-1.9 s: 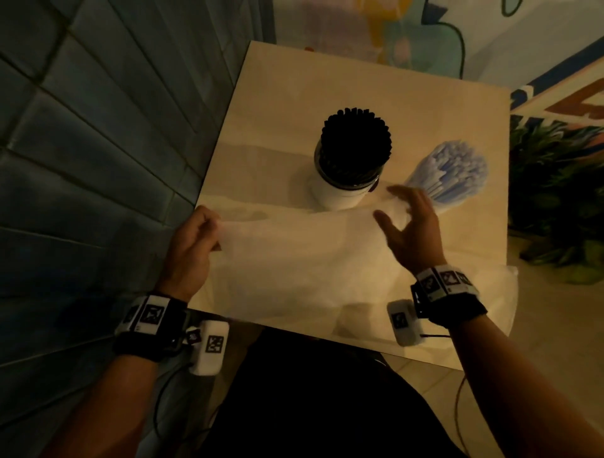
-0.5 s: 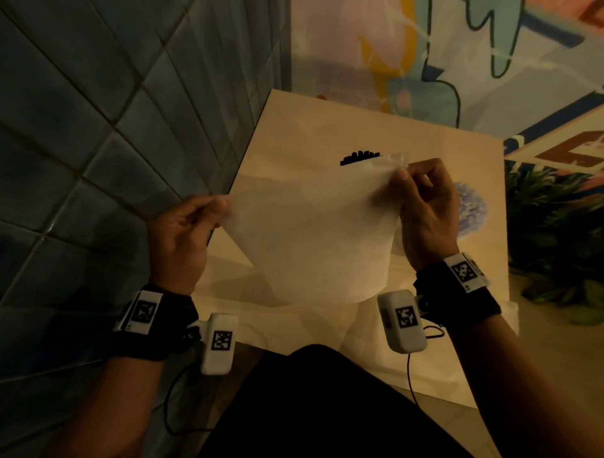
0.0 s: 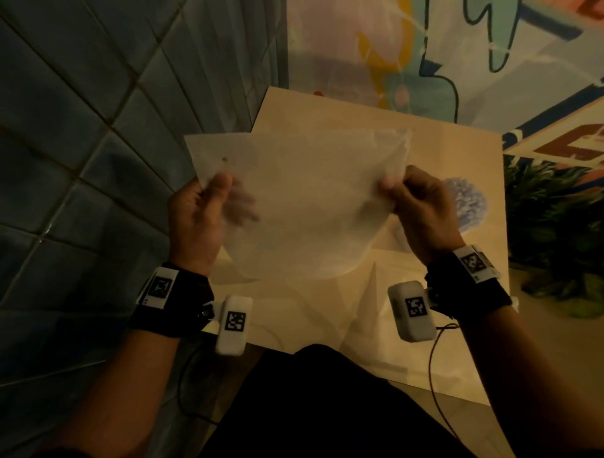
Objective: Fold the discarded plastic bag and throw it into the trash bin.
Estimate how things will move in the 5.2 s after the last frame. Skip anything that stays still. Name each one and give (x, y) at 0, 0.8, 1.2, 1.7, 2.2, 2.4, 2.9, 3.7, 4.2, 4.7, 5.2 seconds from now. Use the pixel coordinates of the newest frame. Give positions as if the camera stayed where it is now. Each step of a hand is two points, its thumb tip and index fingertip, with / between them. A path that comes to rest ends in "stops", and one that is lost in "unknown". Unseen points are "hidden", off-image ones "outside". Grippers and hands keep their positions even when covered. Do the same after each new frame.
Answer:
translucent white plastic bag: (302, 203) (285, 219) (271, 203) (283, 273) (292, 293) stops
translucent white plastic bag: (429, 326) (429, 326) (429, 326) (429, 326) (437, 320) (432, 315) (456, 323) (423, 347) (341, 293) (286, 271) (309, 264)
left hand: (226, 174)/(240, 183) (234, 232)/(219, 194) (212, 211)/(200, 192) (247, 281)/(244, 274) (254, 281)/(243, 267) (312, 279)/(304, 278) (364, 259)/(366, 271) (310, 231)/(326, 243) (237, 232)/(248, 244) (275, 245)/(265, 221) (240, 300)/(241, 295)
right hand: (377, 185)/(373, 188) (342, 247)/(342, 215) (375, 193)/(370, 201) (335, 290)/(345, 271) (371, 313)/(385, 311) (368, 305)/(373, 312) (378, 303)/(390, 297) (370, 272)/(361, 219) (398, 187)/(387, 203) (305, 178)/(304, 194) (355, 147)/(354, 167)

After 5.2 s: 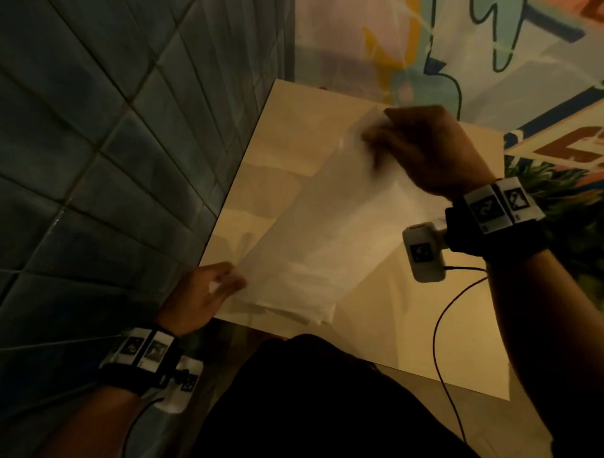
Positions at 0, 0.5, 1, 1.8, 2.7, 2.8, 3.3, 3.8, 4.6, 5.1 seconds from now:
translucent white plastic bag: (330, 222) (303, 178) (309, 219) (287, 266) (276, 278) (286, 276) (365, 267) (437, 272) (515, 257) (557, 287)
left hand: (249, 278)/(249, 275) (236, 210)/(253, 221) (238, 240)/(238, 207) (252, 256)/(248, 247) (270, 285)/(256, 297) (273, 280)/(270, 291) (329, 271)/(328, 260) (348, 280)/(355, 264) (368, 290)/(376, 298) (394, 268)/(407, 262)
right hand: (367, 129)/(365, 150) (381, 182)/(407, 151) (358, 227)/(359, 198) (333, 257)/(340, 254) (293, 286)/(294, 276) (300, 284)/(299, 273) (359, 261)/(364, 247) (418, 269)/(408, 258) (431, 258)/(421, 248) (451, 290)/(437, 266)

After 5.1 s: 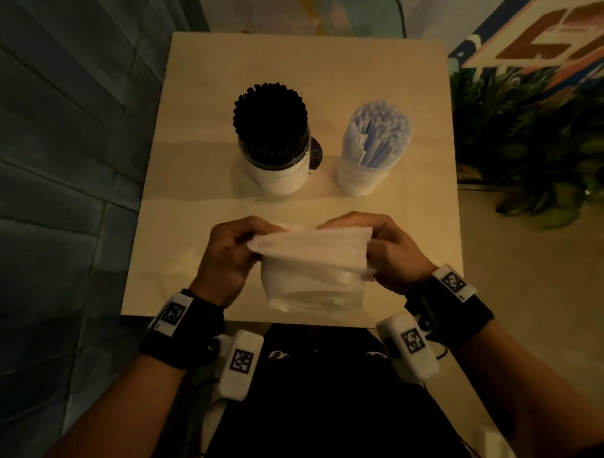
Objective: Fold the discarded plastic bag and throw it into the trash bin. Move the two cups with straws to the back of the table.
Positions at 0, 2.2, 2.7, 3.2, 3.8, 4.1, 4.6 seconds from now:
translucent white plastic bag: (313, 266) (410, 261) hidden hidden hidden hidden hidden
white cup of black straws: (275, 140) (275, 140) (275, 140) (275, 140) (273, 134) (242, 120) (184, 51)
clear cup of pale blue straws: (372, 147) (372, 147) (372, 147) (372, 147) (373, 144) (359, 122) (283, 54)

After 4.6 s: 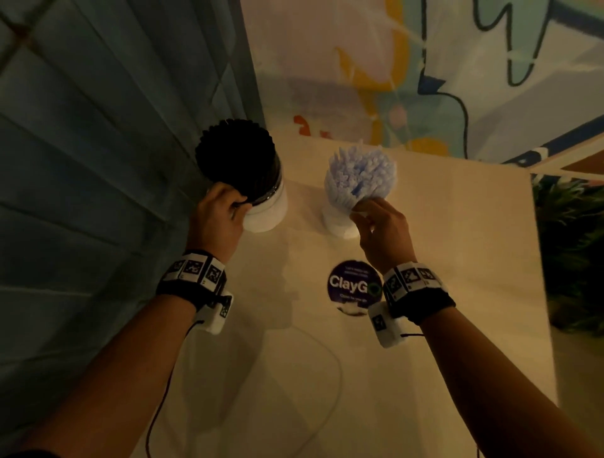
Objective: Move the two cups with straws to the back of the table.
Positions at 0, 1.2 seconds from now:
white cup of black straws: (244, 173) (234, 97)
clear cup of pale blue straws: (357, 189) (295, 110)
left hand: (247, 207)/(243, 206) (235, 123)/(232, 116)
right hand: (354, 215)/(352, 215) (284, 129)/(287, 122)

